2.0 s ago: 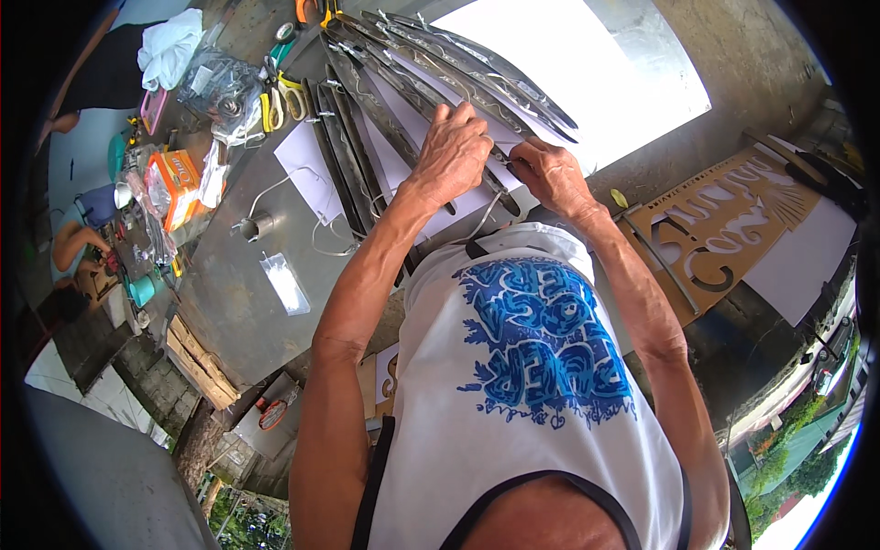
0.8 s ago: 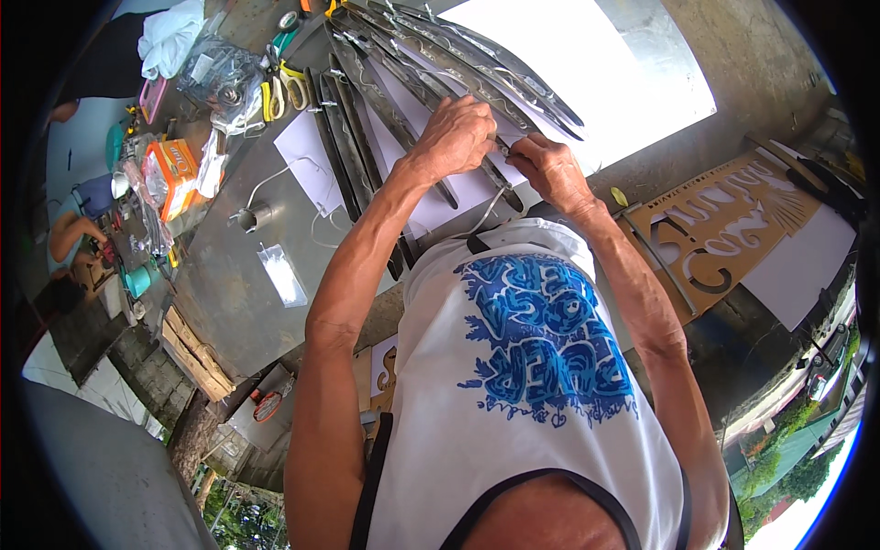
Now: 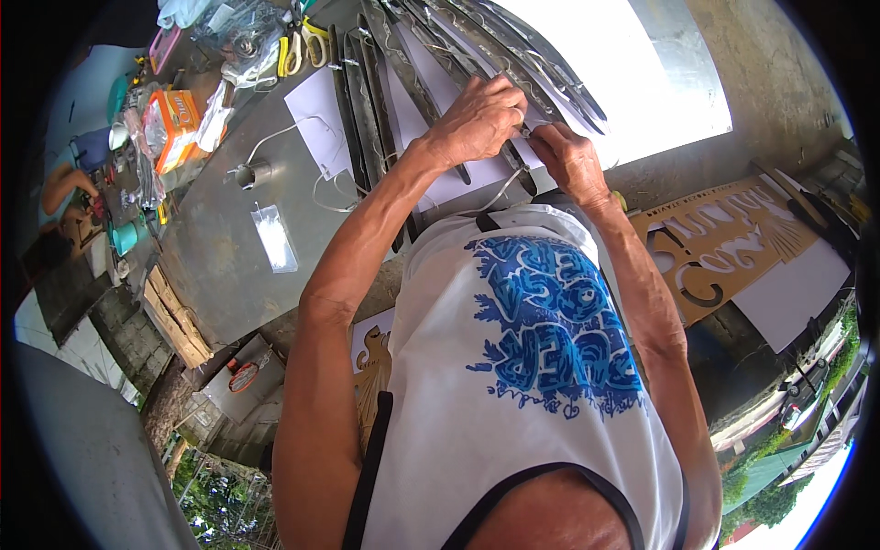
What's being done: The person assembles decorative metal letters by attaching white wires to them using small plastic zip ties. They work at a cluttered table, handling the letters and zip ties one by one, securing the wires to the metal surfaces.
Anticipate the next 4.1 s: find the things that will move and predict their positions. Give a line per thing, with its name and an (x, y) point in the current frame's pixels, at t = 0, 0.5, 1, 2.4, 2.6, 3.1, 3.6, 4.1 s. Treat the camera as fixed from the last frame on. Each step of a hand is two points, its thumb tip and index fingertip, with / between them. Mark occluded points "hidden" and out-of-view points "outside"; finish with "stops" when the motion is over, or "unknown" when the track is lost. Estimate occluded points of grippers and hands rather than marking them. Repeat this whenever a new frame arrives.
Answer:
white wire: hidden (534, 122) (534, 124) (515, 125) (514, 127) (524, 127) hidden hidden

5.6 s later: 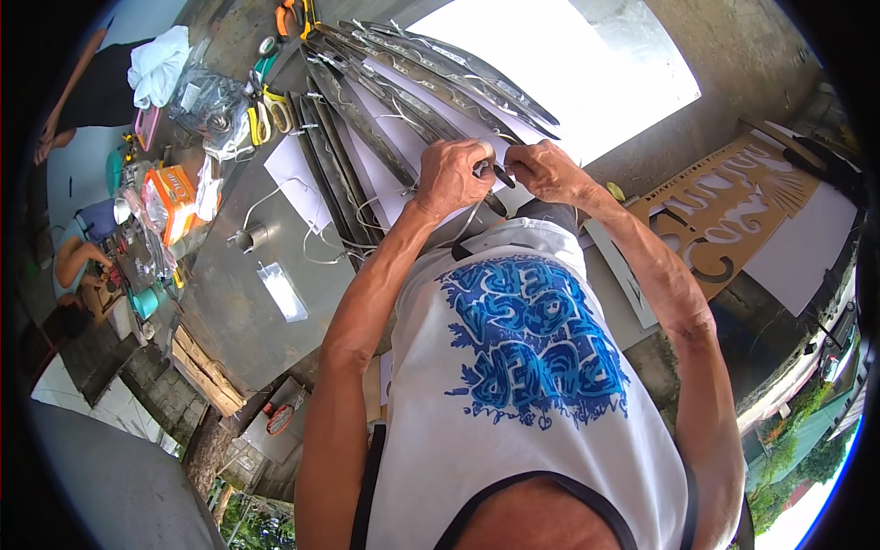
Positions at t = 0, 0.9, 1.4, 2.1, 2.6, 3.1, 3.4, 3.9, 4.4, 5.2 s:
long dark metal letter strip: (414, 106) (415, 108) (414, 107) (403, 108) (396, 104) stops
white wire: hidden hidden (500, 140) (487, 140) (485, 142) (500, 110) (471, 114) stops
small plastic zip tie: hidden hidden hidden hidden hidden hidden hidden hidden (235, 305) (518, 210)
left hand: (488, 166)/(486, 162) (490, 174)/(491, 169) (493, 171)/(493, 166) (459, 175)/(474, 162) (472, 153)/(468, 146) (488, 100)/(484, 94) (460, 109)/(463, 95) (264, 258)/(254, 261) (228, 284)/(226, 282) (513, 209)/(502, 148)
right hand: (513, 169)/(513, 168) (518, 181)/(514, 183) (530, 174)/(524, 171) (554, 160)/(546, 150) (512, 149)/(509, 139) (516, 146)/(515, 140) (517, 145)/(515, 138) (565, 143)/(560, 137) (573, 137)/(567, 131) (527, 198)/(522, 192)

